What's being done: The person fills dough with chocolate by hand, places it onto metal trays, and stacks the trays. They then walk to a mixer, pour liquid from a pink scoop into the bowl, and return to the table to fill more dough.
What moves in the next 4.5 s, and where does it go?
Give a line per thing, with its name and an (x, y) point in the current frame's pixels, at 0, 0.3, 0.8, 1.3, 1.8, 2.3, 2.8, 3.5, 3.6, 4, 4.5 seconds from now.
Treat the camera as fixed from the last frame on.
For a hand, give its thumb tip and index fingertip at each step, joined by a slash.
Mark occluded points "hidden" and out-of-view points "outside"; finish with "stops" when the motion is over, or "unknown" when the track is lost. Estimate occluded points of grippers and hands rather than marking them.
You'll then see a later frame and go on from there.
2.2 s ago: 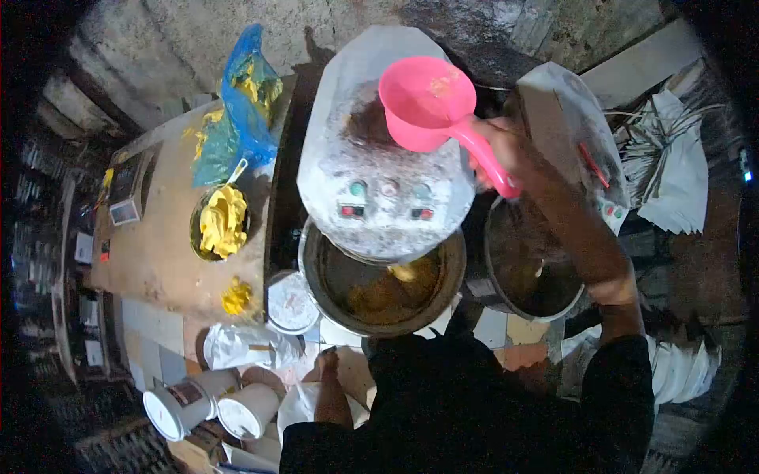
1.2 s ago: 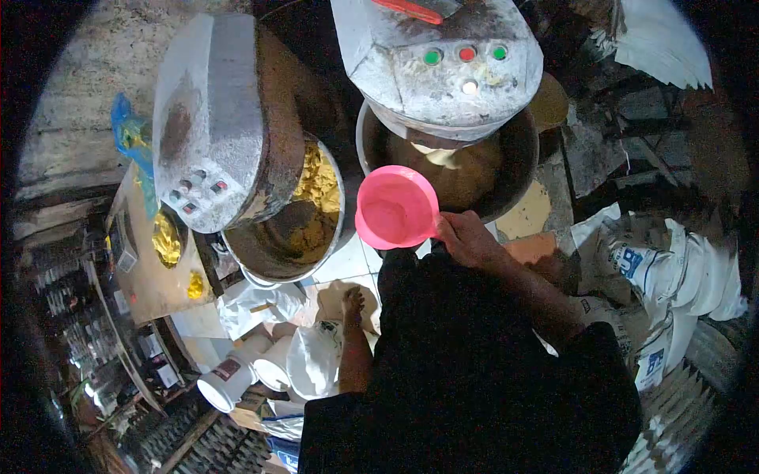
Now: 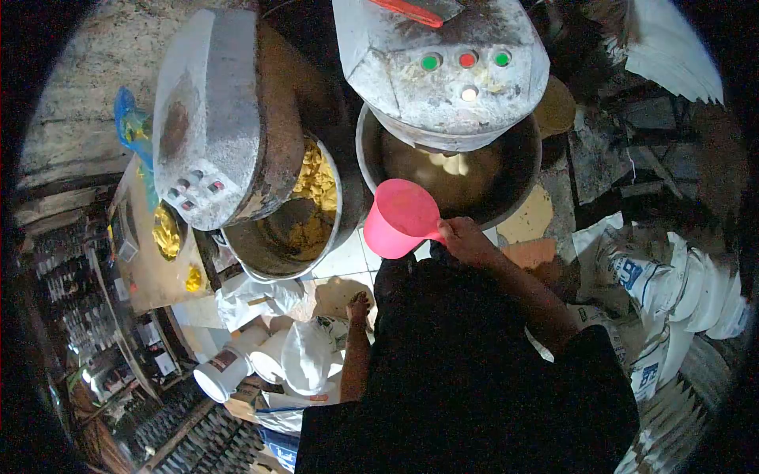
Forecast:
pink plastic scoop: (402, 219) (403, 219) (399, 223) (399, 225) (399, 225) (397, 224) (395, 225) (392, 222) (387, 220) (290, 224) (128, 210)
left hand: (362, 292)/(364, 291) (363, 294)/(365, 293) (363, 297)/(364, 295) (369, 303)/(370, 299) (370, 307)/(372, 296) (370, 305)/(369, 296) (373, 305)/(370, 294) (370, 305)/(369, 294) (367, 306)/(366, 297) (353, 303)/(356, 302) (352, 341)/(355, 338)
right hand: (439, 222)/(447, 236) (438, 227)/(447, 240) (434, 225)/(442, 240) (436, 229)/(443, 241) (436, 228)/(443, 244) (434, 227)/(441, 241) (432, 227)/(441, 241) (432, 226)/(443, 239) (429, 226)/(437, 233) (336, 219)/(356, 218) (142, 160)/(156, 167)

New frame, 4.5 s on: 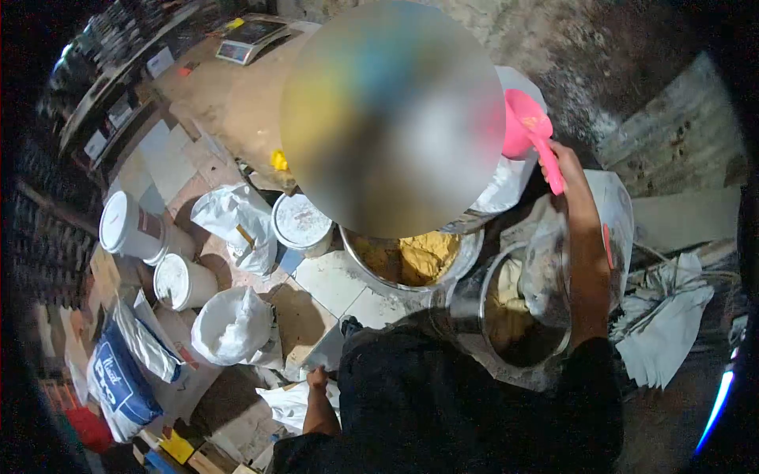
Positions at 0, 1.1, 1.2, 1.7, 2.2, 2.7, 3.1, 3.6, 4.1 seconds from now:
pink plastic scoop: (522, 128) (412, 57) (412, 57) (412, 57) hidden hidden hidden hidden hidden
left hand: (323, 362)/(324, 362) (231, 265)/(235, 275) (223, 272)/(229, 280) (183, 284)/(188, 286) (125, 177)/(128, 178) (115, 158)/(118, 157) (99, 145)/(101, 146) (106, 106)/(109, 109) (98, 103)/(99, 104)
right hand: (549, 141)/(538, 150) (237, 101)/(238, 100) (188, 146)/(188, 140) (158, 182)/(160, 177) (141, 157)/(145, 154) (117, 93)/(118, 92) (107, 94)/(108, 94) (126, 71)/(127, 71) (96, 82)/(97, 83)

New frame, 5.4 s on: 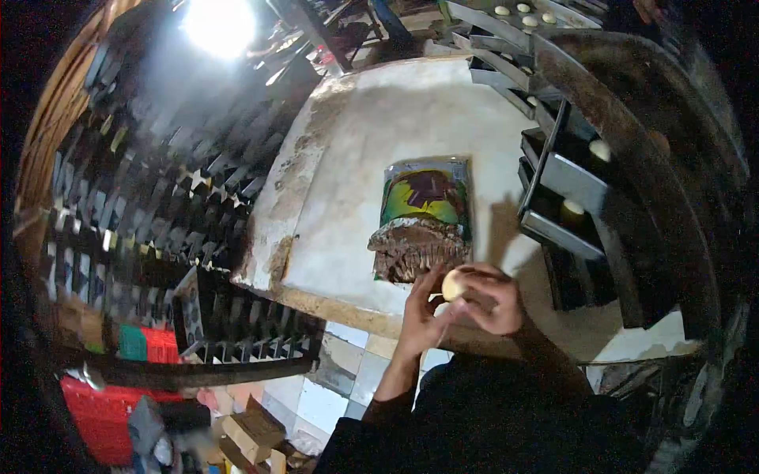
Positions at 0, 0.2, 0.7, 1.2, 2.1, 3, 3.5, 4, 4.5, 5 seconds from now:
pale dough ball: (454, 286) (402, 332) (333, 410) (347, 360) (392, 278) (292, 333) (269, 446) (279, 466) (437, 443) hidden
metal spoon: (451, 307) (451, 307) (451, 307) (443, 287) (418, 280) (466, 288) stops
left hand: (462, 297)/(445, 265) (398, 345)/(389, 325) (334, 417)/(345, 408) (330, 362)/(345, 354) (371, 276)/(384, 269) (310, 354)/(281, 329) (290, 439)/(270, 433) (286, 473)/(292, 462) (506, 427)/(489, 412) (662, 387)/(665, 348)
right hand: (460, 306)/(456, 275) (406, 348)/(397, 321) (325, 403)/(326, 392) (460, 302)/(458, 287) (433, 285)/(424, 276) (301, 346)/(297, 337) (276, 453)/(271, 439) (299, 471)/(289, 465) (494, 437)/(495, 426) unknown

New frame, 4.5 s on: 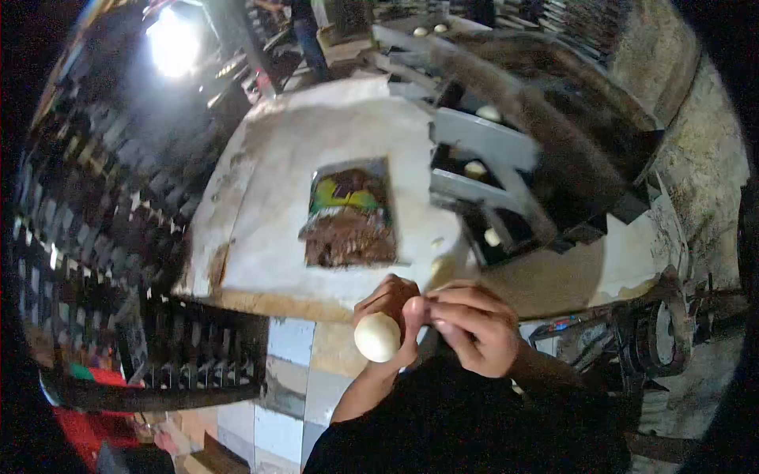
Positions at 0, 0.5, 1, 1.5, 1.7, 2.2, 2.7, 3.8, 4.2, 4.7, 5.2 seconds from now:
pale dough ball: (377, 337) (629, 109) (562, 92) (562, 92) (562, 92) (562, 92) (562, 92) (562, 92) (562, 92) (562, 92) hidden
pale dough ball: (442, 271) (442, 271) (442, 271) (439, 273) (395, 315) (257, 398) (310, 312) (285, 282) (319, 256) (292, 236) (247, 355)
metal spoon: (393, 263) (393, 263) (393, 263) (393, 263) (393, 263) (393, 263) (393, 263) (341, 255) (360, 251) (401, 259) (401, 259)
left hand: (442, 309)/(423, 306) (584, 236)/(566, 202) (393, 255)/(380, 245) (445, 278)/(432, 266) (403, 328)/(370, 297) (247, 404)/(238, 391) (299, 312)/(312, 314) (273, 276)/(282, 270) (303, 253)/(315, 247) (302, 251)/(276, 232) (242, 366)/(234, 350)
right hand: (437, 335)/(433, 321) (626, 109)/(613, 94) (582, 127)/(574, 114) (542, 301)/(532, 279) (411, 327)/(407, 314) (251, 401)/(247, 384) (306, 288)/(302, 290) (357, 253)/(351, 252) (383, 253)/(372, 246) (295, 240)/(298, 227) (247, 357)/(248, 338)

